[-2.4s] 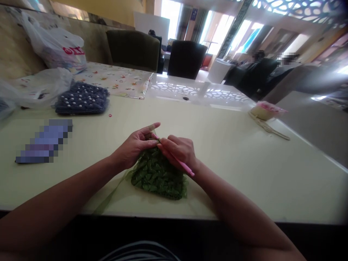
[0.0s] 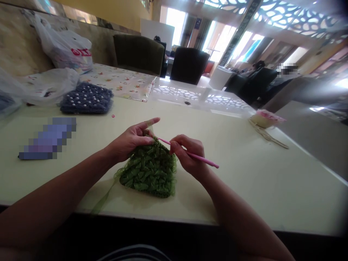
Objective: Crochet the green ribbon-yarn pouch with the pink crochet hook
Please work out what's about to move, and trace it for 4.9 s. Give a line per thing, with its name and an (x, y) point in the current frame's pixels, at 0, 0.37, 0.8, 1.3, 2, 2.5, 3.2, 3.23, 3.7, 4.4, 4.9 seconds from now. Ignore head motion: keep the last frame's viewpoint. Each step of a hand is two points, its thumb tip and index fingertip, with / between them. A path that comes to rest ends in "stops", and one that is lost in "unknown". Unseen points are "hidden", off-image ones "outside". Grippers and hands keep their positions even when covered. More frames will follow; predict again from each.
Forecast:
pink crochet hook: (188, 153) (185, 152) (187, 151) (188, 147) (186, 146) (186, 146) (184, 149) (184, 149) (185, 149) (187, 146) (184, 150)
left hand: (155, 141)/(160, 119) (156, 141)/(160, 120) (157, 139)/(161, 121) (158, 139)/(162, 122) (158, 138)/(161, 120) (157, 136)/(163, 122) (153, 132)/(162, 122) (154, 134)/(162, 122) (158, 137)/(163, 123) (157, 139)/(164, 122) (158, 141)/(163, 122)

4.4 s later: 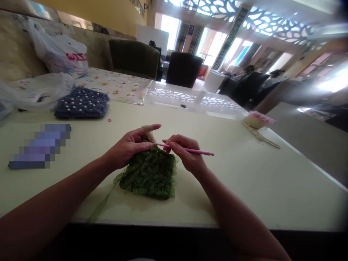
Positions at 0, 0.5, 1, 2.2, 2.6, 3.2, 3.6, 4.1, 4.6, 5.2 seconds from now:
green ribbon-yarn pouch: (149, 173) (149, 175) (150, 177) (145, 181) (143, 179) (143, 183) (144, 184) (146, 182) (147, 179) (145, 178)
pink crochet hook: (184, 149) (181, 154) (180, 161) (175, 167) (183, 157) (181, 159) (183, 159) (183, 159) (180, 159) (179, 159)
left hand: (155, 144)/(161, 126) (156, 146)/(160, 126) (158, 150)/(161, 125) (152, 150)/(161, 132) (150, 151)/(162, 136) (150, 152)/(163, 137) (148, 151)/(162, 139) (148, 151)/(162, 140) (152, 150)/(161, 135) (149, 149)/(160, 134)
right hand: (169, 144)/(168, 152) (166, 149)/(166, 154) (162, 154)/(164, 159) (160, 158)/(161, 159) (166, 150)/(168, 159) (166, 150)/(168, 160) (168, 151)/(170, 162) (167, 152)/(169, 162) (165, 152)/(169, 159) (166, 150)/(166, 159)

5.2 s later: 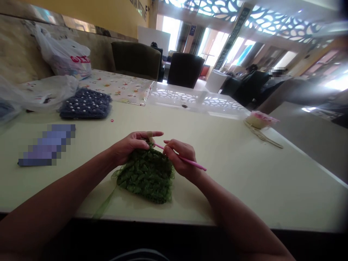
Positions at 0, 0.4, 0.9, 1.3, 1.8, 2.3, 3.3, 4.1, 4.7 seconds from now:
green ribbon-yarn pouch: (146, 175) (151, 179) (158, 176) (150, 163) (157, 178) (149, 169) (158, 178) (164, 181) (153, 180)
pink crochet hook: (179, 157) (180, 152) (180, 156) (190, 149) (179, 159) (187, 156) (169, 165) (178, 160) (178, 157)
left hand: (150, 148)/(161, 134) (157, 152)/(165, 138) (157, 139)/(165, 142) (150, 141)/(159, 127) (157, 152)/(167, 136) (153, 146)/(162, 131) (161, 149)/(166, 136) (164, 152)/(170, 146) (161, 146)/(162, 125)
right hand: (167, 148)/(167, 157) (164, 148)/(166, 155) (166, 148)/(164, 149) (173, 143)/(168, 148) (164, 152)/(161, 148) (170, 151)/(162, 152) (162, 151)/(164, 156) (165, 151)/(167, 155) (163, 151)/(164, 152)

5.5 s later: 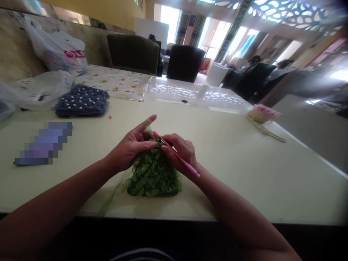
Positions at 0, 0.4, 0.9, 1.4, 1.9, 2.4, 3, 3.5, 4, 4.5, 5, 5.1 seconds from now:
green ribbon-yarn pouch: (154, 173) (154, 177) (155, 175) (153, 174) (148, 172) (151, 170) (153, 170) (149, 171) (147, 177) (143, 175) (147, 174) (147, 175)
pink crochet hook: (177, 154) (177, 157) (178, 158) (181, 156) (187, 153) (170, 161) (163, 159) (161, 160) (173, 165) (179, 161) (187, 156) (190, 153)
left hand: (157, 142)/(155, 115) (149, 130)/(145, 112) (159, 149)/(154, 113) (159, 148)/(159, 117) (155, 145)/(159, 117) (151, 142)/(158, 120) (157, 140)/(150, 121) (150, 134)/(146, 121) (153, 136)/(153, 123) (153, 136)/(155, 114) (152, 153)/(168, 124) (152, 155)/(170, 128)
right hand: (162, 147)/(161, 143) (164, 149)/(160, 142) (165, 147)/(160, 141) (168, 146)/(161, 144) (168, 147)/(162, 150) (157, 145)/(160, 151) (158, 144)/(160, 149) (158, 145)/(158, 147) (157, 156)/(158, 155) (163, 150)/(165, 157) (167, 150)/(171, 160) (170, 149)/(173, 158)

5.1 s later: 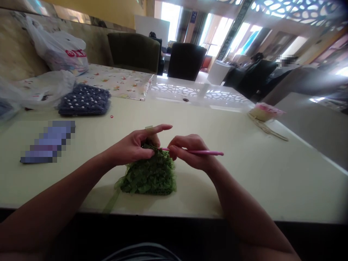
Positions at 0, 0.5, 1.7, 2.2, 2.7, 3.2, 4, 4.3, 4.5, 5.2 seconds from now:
green ribbon-yarn pouch: (149, 173) (151, 171) (149, 170) (154, 171) (149, 164) (156, 170) (156, 178) (140, 183) (138, 180) (156, 173)
pink crochet hook: (191, 152) (181, 157) (185, 162) (174, 162) (185, 161) (185, 147) (168, 161) (180, 161) (185, 155) (184, 155)
left hand: (154, 154)/(171, 126) (155, 142)/(159, 115) (154, 144)/(162, 118) (155, 140)/(159, 118) (152, 142)/(163, 119) (159, 146)/(161, 114) (162, 144)/(164, 123) (153, 147)/(166, 125) (148, 143)/(164, 126) (161, 141)/(170, 137)
right hand: (171, 148)/(174, 157) (164, 147)/(166, 151) (167, 150)/(167, 155) (160, 153)/(161, 151) (167, 149)/(170, 153) (167, 143)/(169, 148) (162, 144)/(164, 149) (163, 151)/(168, 154) (171, 147)/(173, 154) (167, 143)/(164, 142)

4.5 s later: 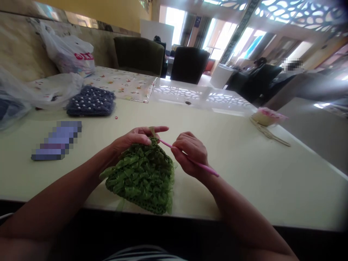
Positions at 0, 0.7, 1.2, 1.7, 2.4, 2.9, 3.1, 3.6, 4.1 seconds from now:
green ribbon-yarn pouch: (141, 178) (159, 173) (159, 166) (154, 160) (157, 174) (164, 176) (162, 172) (159, 175) (144, 172)
pink crochet hook: (187, 157) (186, 156) (188, 154) (186, 156) (183, 160) (180, 160) (181, 159) (170, 161) (187, 159)
left hand: (152, 143)/(168, 128) (164, 142)/(173, 139) (158, 144)/(167, 130) (159, 140)/(164, 120) (159, 144)/(167, 127) (164, 148)/(171, 134) (166, 145)/(170, 133) (166, 143)/(167, 127) (152, 142)/(167, 128)
right hand: (174, 148)/(176, 155) (170, 145)/(167, 144) (173, 146)/(166, 146) (170, 146)/(164, 146) (167, 151)/(165, 148) (167, 150)/(169, 153) (168, 147)/(170, 150) (167, 143)/(167, 148) (173, 149)/(174, 155)

